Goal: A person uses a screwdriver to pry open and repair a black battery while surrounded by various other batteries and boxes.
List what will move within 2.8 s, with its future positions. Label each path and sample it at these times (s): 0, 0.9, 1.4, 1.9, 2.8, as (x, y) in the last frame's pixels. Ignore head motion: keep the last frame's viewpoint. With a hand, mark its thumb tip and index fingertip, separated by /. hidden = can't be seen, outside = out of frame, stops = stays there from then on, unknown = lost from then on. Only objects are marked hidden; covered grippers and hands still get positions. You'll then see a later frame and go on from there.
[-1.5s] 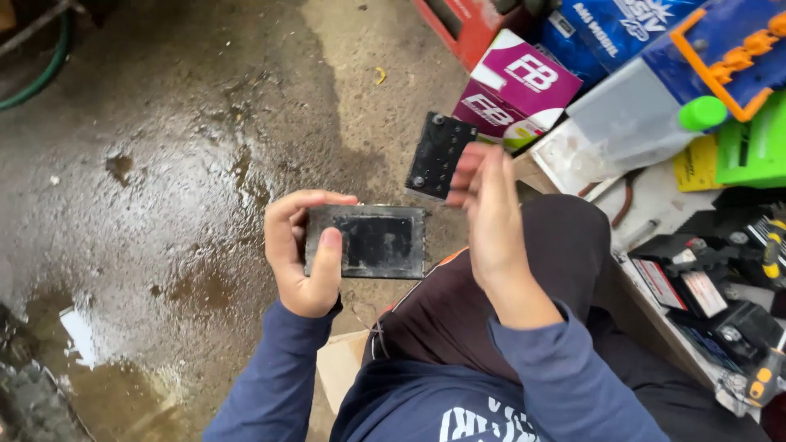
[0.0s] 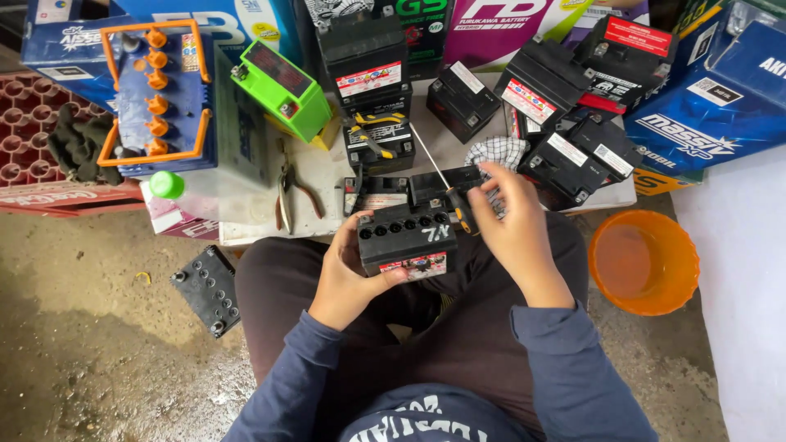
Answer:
black battery marked NL: (407, 242) (429, 200) (425, 197) (426, 195) (426, 190)
screwdriver with black and orange handle: (452, 196) (479, 174) (473, 183) (476, 184) (279, 240)
left hand: (407, 275)/(370, 211) (437, 237)/(396, 175) (426, 232)/(394, 173) (424, 229)/(391, 159) (300, 248)/(293, 236)
right hand: (472, 193)/(481, 166) (485, 193)/(489, 181) (477, 197)/(482, 177) (479, 199)/(482, 177) (322, 293)/(318, 258)

